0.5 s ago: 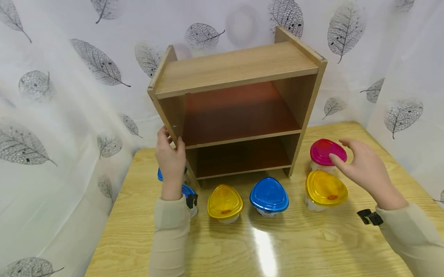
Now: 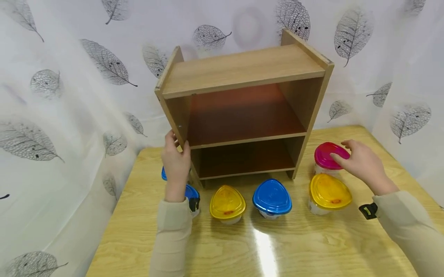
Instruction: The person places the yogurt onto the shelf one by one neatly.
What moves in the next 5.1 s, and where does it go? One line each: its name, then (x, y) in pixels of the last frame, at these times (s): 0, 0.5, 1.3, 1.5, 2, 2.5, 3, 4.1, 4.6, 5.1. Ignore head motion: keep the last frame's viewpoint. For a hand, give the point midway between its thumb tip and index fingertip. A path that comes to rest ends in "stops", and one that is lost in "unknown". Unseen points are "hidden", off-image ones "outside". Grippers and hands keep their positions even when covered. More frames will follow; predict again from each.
right hand: (337, 149) (330, 151) (330, 154) (330, 154) (330, 151) (335, 153) (333, 155) (334, 151) (330, 154) (327, 153)

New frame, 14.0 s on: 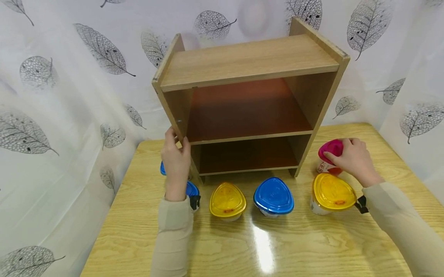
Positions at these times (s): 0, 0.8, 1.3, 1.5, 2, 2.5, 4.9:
right hand: (333, 149) (336, 145) (338, 147) (338, 147) (347, 148) (338, 160) unknown

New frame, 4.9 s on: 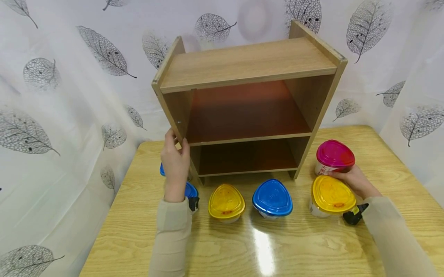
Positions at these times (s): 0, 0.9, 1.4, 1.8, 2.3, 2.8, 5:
strawberry yogurt cup with pink lid: hidden (335, 157) (337, 150) (340, 142) (348, 134) (360, 123) (394, 1)

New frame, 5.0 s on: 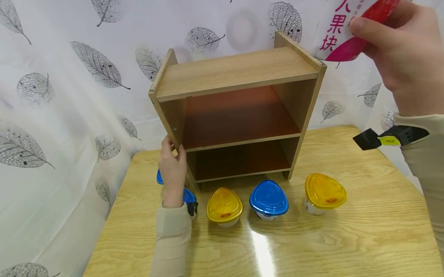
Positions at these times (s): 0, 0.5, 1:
strawberry yogurt cup with pink lid: (357, 15) (300, 14) hidden
right hand: (358, 8) (304, 12) unknown

